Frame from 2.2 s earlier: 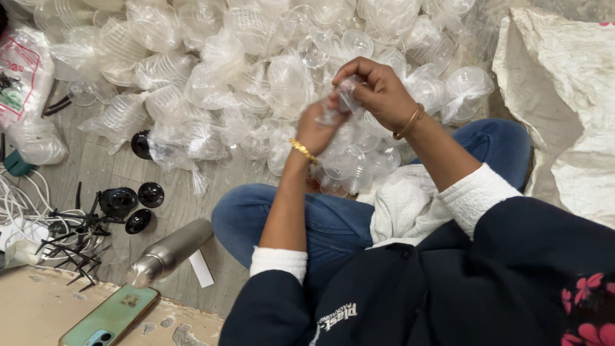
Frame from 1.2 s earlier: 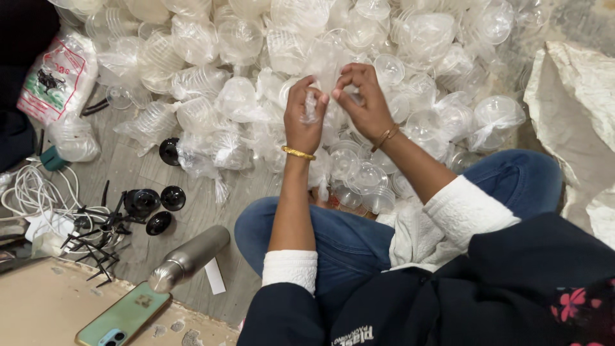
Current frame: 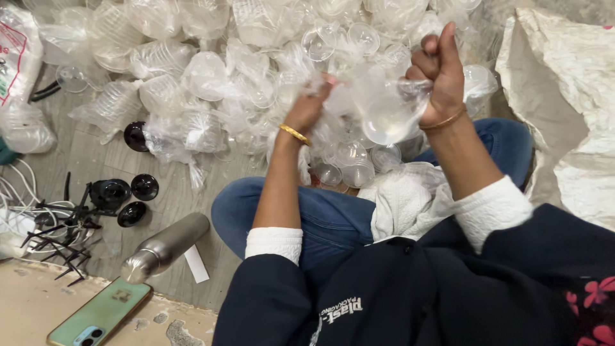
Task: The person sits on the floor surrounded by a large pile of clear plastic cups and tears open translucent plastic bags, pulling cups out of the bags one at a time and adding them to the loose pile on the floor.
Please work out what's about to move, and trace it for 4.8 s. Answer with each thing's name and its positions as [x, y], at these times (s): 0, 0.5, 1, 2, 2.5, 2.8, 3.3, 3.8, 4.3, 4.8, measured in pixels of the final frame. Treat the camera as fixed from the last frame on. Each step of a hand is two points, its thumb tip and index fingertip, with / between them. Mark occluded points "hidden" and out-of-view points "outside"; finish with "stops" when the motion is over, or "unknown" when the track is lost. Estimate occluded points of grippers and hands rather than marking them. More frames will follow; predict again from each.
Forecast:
crumpled wad of empty plastic bags: [315, 86] [304, 86] [290, 73] [349, 119] [358, 127] [280, 106] [283, 92] [350, 112] [353, 113] [347, 107]
translucent bag of clear cups: [384, 106] [346, 104] hidden hidden hidden hidden hidden hidden hidden hidden
translucent bag of clear cups: hidden hidden [359, 119] [379, 133] [377, 139] [325, 122] [310, 130] hidden hidden hidden
translucent bag of clear cups: hidden hidden hidden [367, 91] [367, 91] [367, 91] [369, 87] [383, 116] [370, 132] [368, 130]
left hand: [329, 84]/[335, 85] [312, 70]/[317, 64] [312, 67]/[316, 65] [375, 132]/[372, 116] [378, 120]/[376, 110] [302, 88]/[292, 94] [303, 82]/[302, 76] [369, 117]/[361, 83] [371, 118]/[360, 104] [351, 100]/[345, 93]
right hand: [455, 30]/[435, 60] [364, 90]/[364, 81] [356, 120]/[371, 104] [396, 112]/[395, 110] [387, 119]/[385, 115] [390, 101]/[381, 80] [382, 74]/[385, 63] [392, 92]/[394, 93] [378, 102]/[382, 104] [365, 117]/[374, 101]

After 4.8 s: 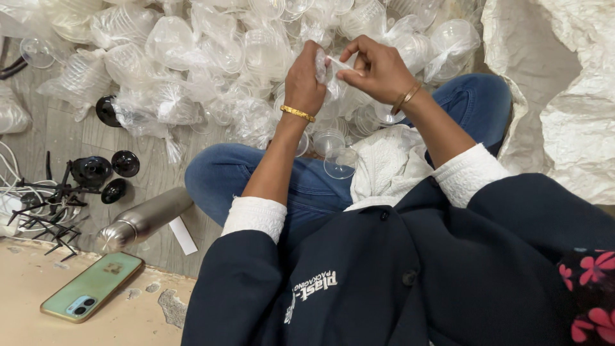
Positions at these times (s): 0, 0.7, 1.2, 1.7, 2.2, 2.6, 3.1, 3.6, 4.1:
crumpled wad of empty plastic bags: [322, 67] [295, 58] [287, 50] [293, 55] [316, 73] [286, 70] [287, 58] [305, 65] [289, 62]
translucent bag of clear cups: [338, 88] [338, 72] [330, 80] [342, 71] hidden hidden hidden hidden hidden
translucent bag of clear cups: hidden hidden hidden hidden [366, 22] [366, 22] [356, 29] [328, 49] [332, 77]
left hand: [325, 60]/[319, 53] [293, 54]/[289, 42] [296, 43]/[304, 44] [310, 49]/[314, 49] [328, 77]/[326, 45] [294, 53]/[298, 53] [301, 57]/[301, 43] [339, 75]/[316, 31] [309, 51]/[315, 59]
right hand: [339, 77]/[349, 59] [374, 56]/[364, 59] [374, 52]/[370, 55] [379, 39]/[367, 30] [320, 69]/[314, 56] [312, 90]/[303, 60] [361, 32]/[365, 23] [355, 26]/[354, 18] [345, 41]/[341, 38]

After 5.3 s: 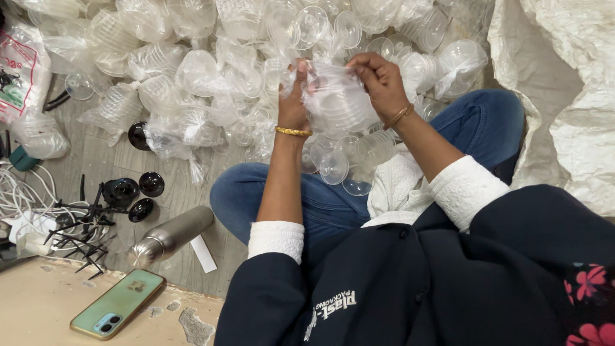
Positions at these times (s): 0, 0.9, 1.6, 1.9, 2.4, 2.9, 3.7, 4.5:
crumpled wad of empty plastic bags: [293, 81] [292, 76] [341, 91] [335, 92] [287, 62] [305, 76] [292, 72] [267, 63]
translucent bag of clear cups: [377, 12] hidden [357, 95] [358, 94] [317, 51] hidden hidden hidden
translucent bag of clear cups: [418, 71] [418, 71] [418, 71] [418, 71] [420, 71] [341, 84] [329, 95] [308, 51]
left hand: [301, 68]/[309, 66] [303, 72]/[306, 67] [352, 99]/[345, 78] [343, 96]/[334, 78] [287, 69]/[273, 51] [328, 76]/[322, 63] [303, 66]/[297, 57] [285, 67]/[266, 45]

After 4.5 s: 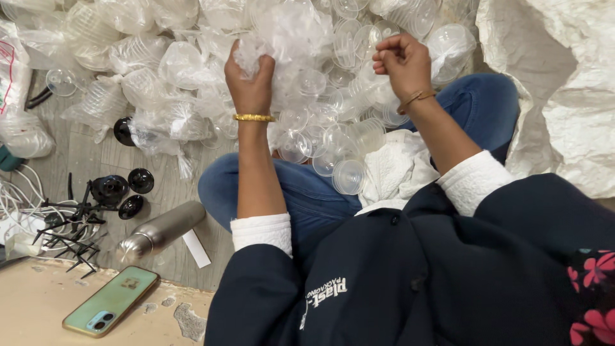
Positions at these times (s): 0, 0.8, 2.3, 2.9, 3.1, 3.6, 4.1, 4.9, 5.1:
crumpled wad of empty plastic bags: [252, 53] [271, 59] [306, 74] [304, 80] [305, 83] [294, 88] [292, 78] [287, 75] [282, 75]
translucent bag of clear cups: [293, 38] [312, 81] hidden hidden hidden hidden hidden hidden hidden
translucent bag of clear cups: hidden hidden [339, 55] [328, 59] [332, 67] [327, 73] [329, 69] [329, 74] [323, 74]
left hand: [271, 56]/[250, 34] [278, 62]/[274, 54] [325, 72]/[317, 51] [339, 79]/[321, 46] [340, 86]/[325, 50] [321, 86]/[318, 65] [310, 75]/[310, 68] [297, 61]/[295, 57] [308, 67]/[297, 55]
right hand: [376, 52]/[375, 43] [344, 85]/[334, 64] [347, 57]/[350, 30] [349, 31]/[347, 37] [348, 40]/[346, 44] [345, 61]/[340, 67] [348, 93]/[351, 38] [346, 89]/[355, 40] [332, 90]/[337, 47]

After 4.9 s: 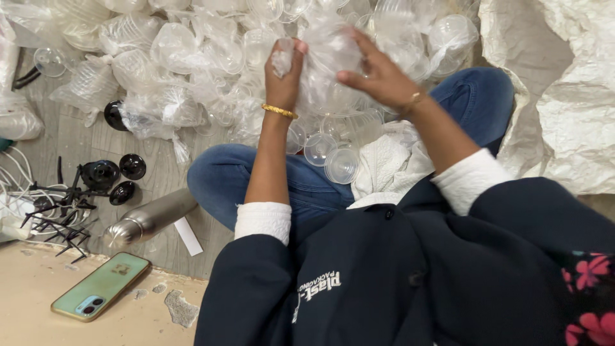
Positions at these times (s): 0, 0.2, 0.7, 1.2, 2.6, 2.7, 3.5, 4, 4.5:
crumpled wad of empty plastic bags: [283, 62] [279, 61] [296, 65] [288, 61] [292, 54] [296, 54] [276, 46] [283, 50] [273, 44]
translucent bag of clear cups: [327, 62] [320, 61] [325, 67] [317, 59] [331, 29] [328, 30] [324, 43] [315, 60] [316, 56]
left hand: [295, 48]/[293, 44] [305, 54]/[294, 41] [306, 64]/[297, 51] [305, 61]/[303, 45] [313, 56]/[301, 30] [320, 61]/[308, 33] [296, 47]/[295, 39] [299, 48]/[297, 41] [293, 41]/[290, 29]
right hand: [343, 78]/[354, 27] [329, 79]/[335, 34] [340, 60]/[346, 48] [339, 58]/[327, 46] [341, 10]/[340, 5] [341, 12]/[338, 11] [340, 17]/[343, 9] [326, 44]/[320, 42] [333, 27]/[334, 24]

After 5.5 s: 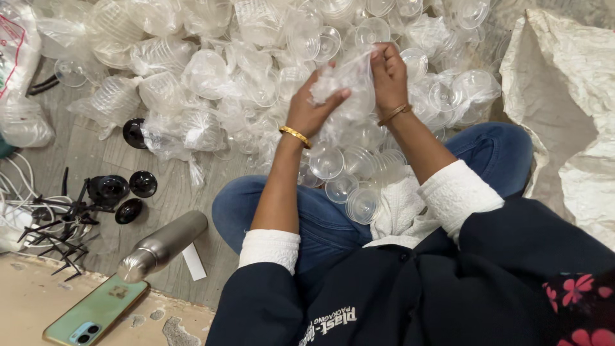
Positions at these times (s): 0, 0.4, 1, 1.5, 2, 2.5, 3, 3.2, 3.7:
crumpled wad of empty plastic bags: [326, 86] [332, 93] [340, 104] [363, 79] [418, 84] [354, 74] [334, 61] [363, 70] [335, 53]
translucent bag of clear cups: [356, 85] [355, 93] [373, 100] [396, 99] [418, 122] hidden hidden hidden hidden
translucent bag of clear cups: [428, 37] [428, 37] [428, 37] [428, 37] [428, 37] [428, 37] [421, 26] [380, 56] [375, 47]
left hand: [343, 93]/[330, 67] [345, 98]/[331, 75] [358, 114]/[352, 93] [372, 83]/[346, 62] [426, 94]/[407, 67] [357, 77]/[339, 48] [346, 55]/[329, 37] [385, 74]/[368, 41] [353, 57]/[348, 37]
right hand: [374, 50]/[369, 51] [365, 58]/[362, 63] [388, 83]/[393, 75] [424, 87]/[417, 78] [416, 79]/[437, 67] [386, 89]/[381, 68] [437, 16]/[440, 7] [395, 43]/[392, 40] [408, 37]/[397, 26]

